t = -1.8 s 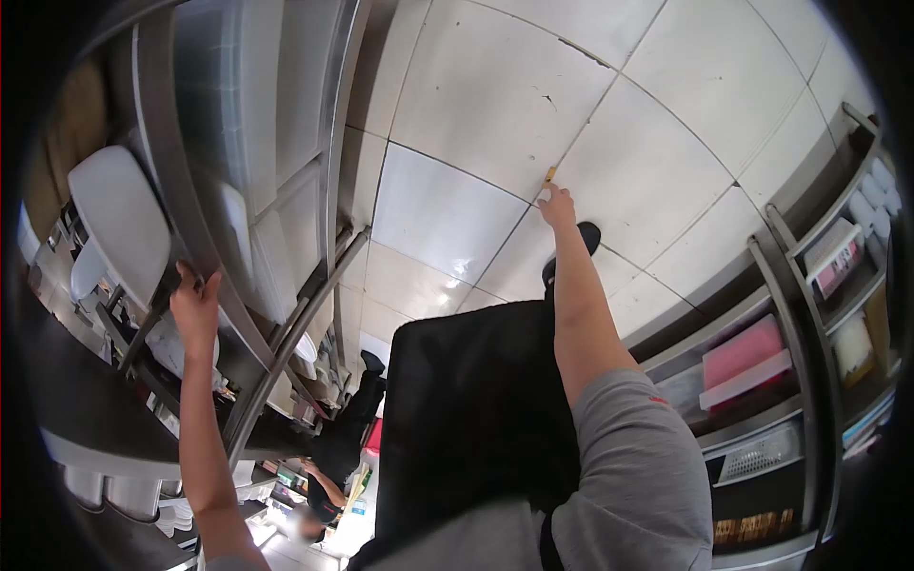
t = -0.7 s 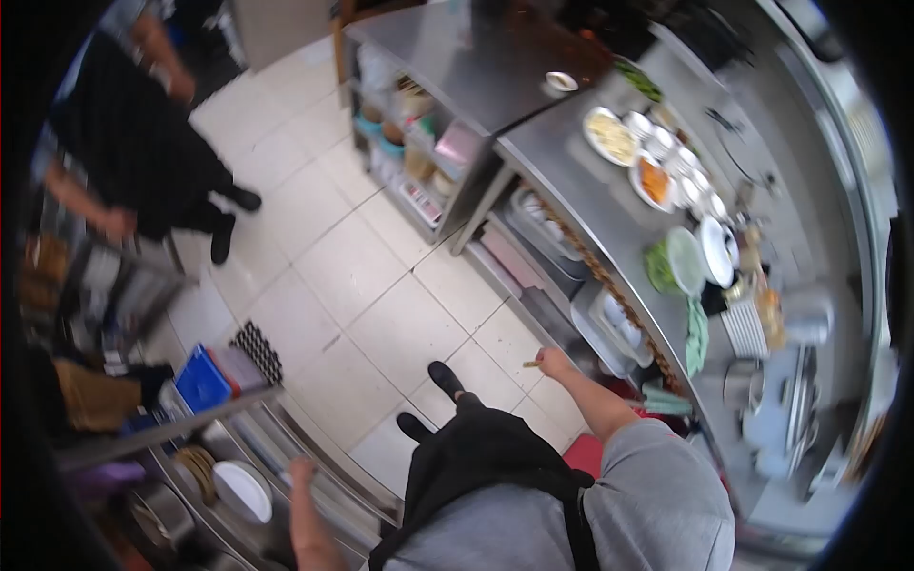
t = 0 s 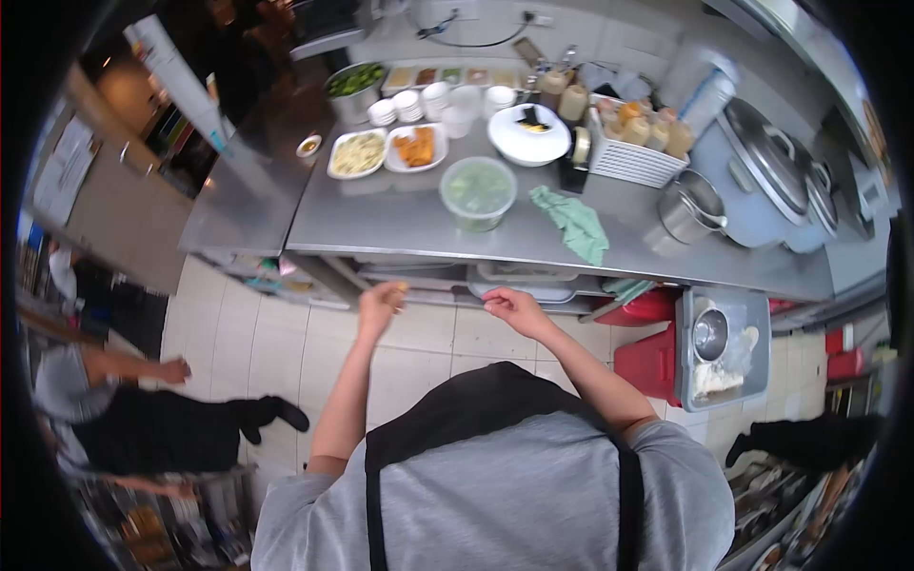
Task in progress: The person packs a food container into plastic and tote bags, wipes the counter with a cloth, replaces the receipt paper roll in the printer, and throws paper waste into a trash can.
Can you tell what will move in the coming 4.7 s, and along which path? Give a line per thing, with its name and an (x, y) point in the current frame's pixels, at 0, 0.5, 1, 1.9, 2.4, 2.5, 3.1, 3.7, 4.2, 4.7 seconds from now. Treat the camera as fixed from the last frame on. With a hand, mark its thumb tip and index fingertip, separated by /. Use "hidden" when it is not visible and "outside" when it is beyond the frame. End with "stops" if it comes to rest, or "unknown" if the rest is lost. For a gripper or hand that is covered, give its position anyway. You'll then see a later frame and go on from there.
wooden clothespin: (401, 287) (369, 192) stops
left hand: (400, 294)/(403, 284) (435, 193)/(430, 173) (503, 210)/(490, 157) unknown
right hand: (489, 307)/(486, 298) (599, 184)/(602, 177) (719, 62)/(717, 61) (708, 40)/(711, 43) (721, 27)/(727, 26) (719, 27)/(726, 27) (726, 27)/(727, 22) (751, 65)/(750, 61) (753, 54)/(752, 51) (754, 45)/(752, 43)

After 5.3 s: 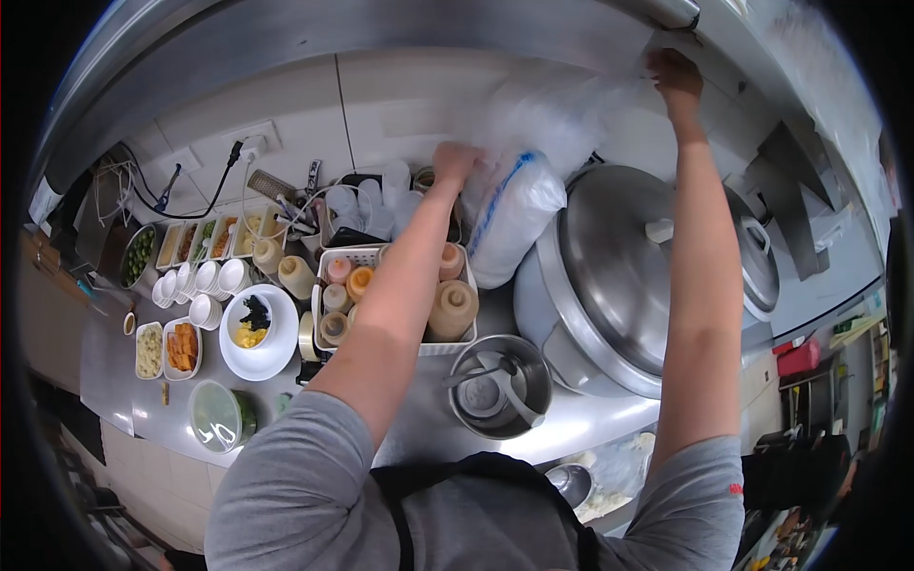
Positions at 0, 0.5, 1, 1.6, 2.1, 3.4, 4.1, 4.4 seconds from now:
clear plastic bag: (586, 107) (712, 136) (715, 384) (170, 515) (169, 496) (119, 376) (175, 427) (182, 421)
left hand: (481, 150)/(473, 155) (476, 164)/(466, 158) (518, 353)/(522, 263) (175, 507)/(176, 495) (136, 492)/(144, 494) (91, 369)/(94, 355) (158, 433)/(154, 410) (170, 433)/(161, 401)
right hand: (648, 69)/(647, 59) (806, 205)/(801, 194) (819, 468)/(830, 432) (210, 548)/(202, 552) (176, 462)/(168, 441) (151, 376)/(156, 364) (222, 441)/(237, 417) (239, 460)/(255, 432)

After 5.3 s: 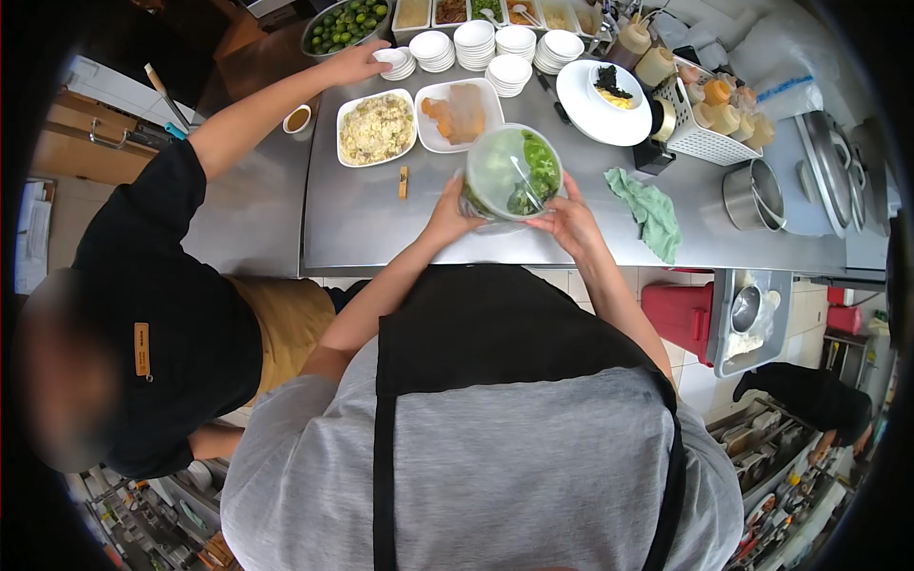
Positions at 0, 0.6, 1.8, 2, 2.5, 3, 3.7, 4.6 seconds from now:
round lidded container of greens: (513, 173) (517, 218) (521, 199) (479, 199) stops
clear plastic bag: (486, 211) (501, 194) (548, 194) (520, 190) (496, 199) (480, 204) (475, 176) (469, 196)
left hand: (489, 219)/(472, 172) (488, 183)/(488, 177) (430, 157)/(434, 148) (382, 147)/(377, 112) (513, 201)/(512, 183) (497, 204)/(503, 198) (494, 182)/(497, 184) (498, 195)/(491, 178)
right hand: (549, 203)/(551, 170) (563, 220)/(548, 186) (673, 191)/(681, 191) (582, 204)/(581, 131) (507, 194)/(500, 174) (473, 197)/(473, 166) (441, 292)/(429, 280) (450, 197)/(448, 185)

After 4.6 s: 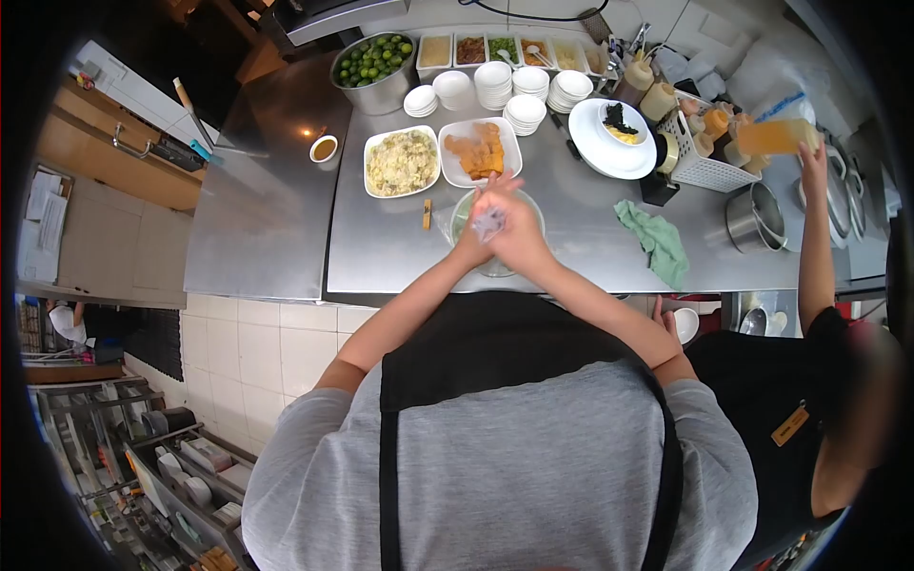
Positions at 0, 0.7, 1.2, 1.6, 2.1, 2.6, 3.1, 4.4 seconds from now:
clear plastic bag: (493, 226) (509, 227) (499, 230) (497, 229) (494, 241) (486, 245) (491, 238) (490, 232)
left hand: (517, 227)/(511, 210) (510, 231)/(511, 216) (509, 226)/(516, 215) (507, 216)/(512, 210) (526, 254)/(500, 241) (514, 246)/(506, 234) (501, 250)/(511, 246) (507, 242)/(511, 236)
right hand: (476, 226)/(474, 215) (548, 227)/(559, 228) (535, 227)/(527, 211) (521, 227)/(508, 221) (537, 245)/(550, 247) (499, 261)/(507, 280) (518, 187)/(516, 187) (500, 217)/(495, 216)

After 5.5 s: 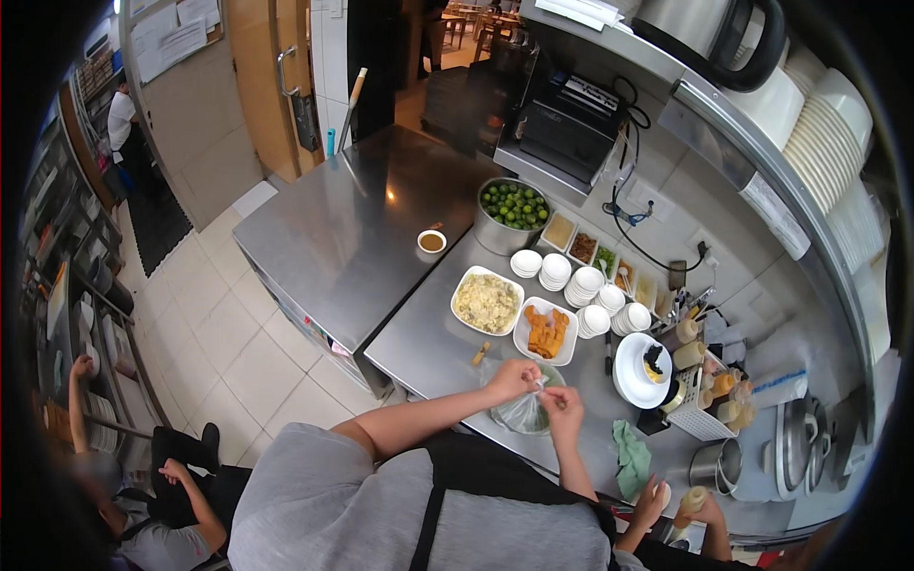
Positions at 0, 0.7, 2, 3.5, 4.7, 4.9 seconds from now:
white paper receipt: hidden hidden hidden (548, 350) (582, 389) (572, 404)
left hand: (538, 389)/(535, 384) (541, 390)/(546, 383) (542, 385)/(540, 391) (551, 353)/(557, 341) (591, 387)/(595, 389) (581, 396)/(585, 401)
right hand: (544, 394)/(550, 392) (542, 398)/(546, 393) (561, 362)/(551, 368) (667, 409)/(663, 413) (615, 396)/(616, 386) (603, 396)/(625, 379)

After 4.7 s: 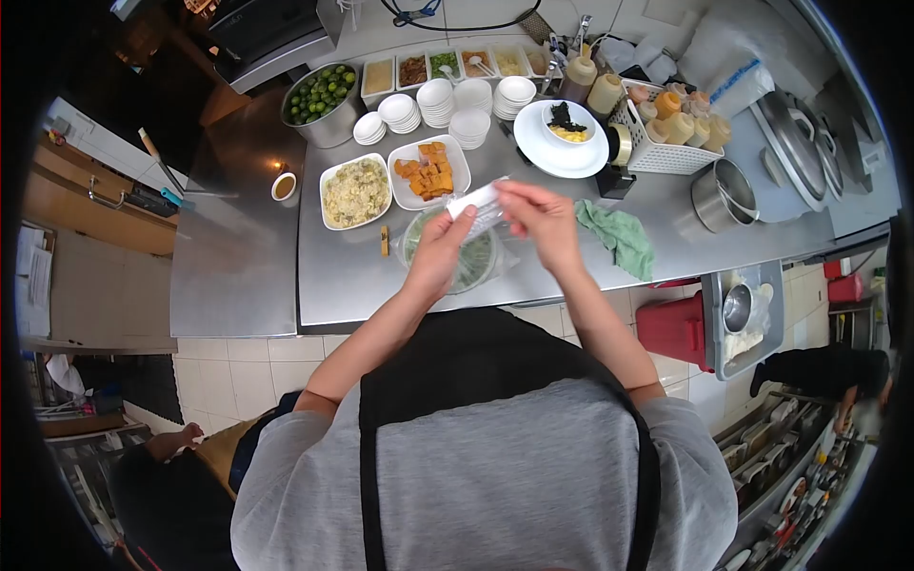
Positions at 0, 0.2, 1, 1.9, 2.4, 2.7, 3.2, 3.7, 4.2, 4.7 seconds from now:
wooden clothespin: (384, 241) (384, 241) (384, 236) (446, 181) (498, 145) (498, 145) hidden hidden hidden hidden
white paper receipt: (478, 208) (482, 231) (487, 269) (487, 269) (487, 269) (487, 269) (487, 269) hidden hidden hidden
green cloth: (618, 236) (618, 236) (618, 236) (638, 249) (553, 293) (570, 229) stops
clear plastic drawer of red tote bags: hidden hidden hidden hidden hidden hidden (426, 322) (432, 301) (419, 332) (428, 326)
left hand: (466, 207)/(482, 203) (465, 224)/(481, 223) (379, 243)/(377, 239) (458, 198)/(456, 177) (511, 224)/(504, 207) (475, 369)/(468, 360) (503, 458)/(499, 455) (544, 465)/(545, 465) (514, 449)/(516, 449) (518, 452)/(519, 452)
right hand: (506, 196)/(502, 183) (496, 204)/(506, 169) (526, 228)/(527, 203) (670, 249)/(665, 233) (592, 289)/(581, 284) (578, 243)/(571, 229) (464, 373)/(465, 368) (453, 295)/(452, 295) (428, 354)/(431, 352) (423, 338)/(421, 332)

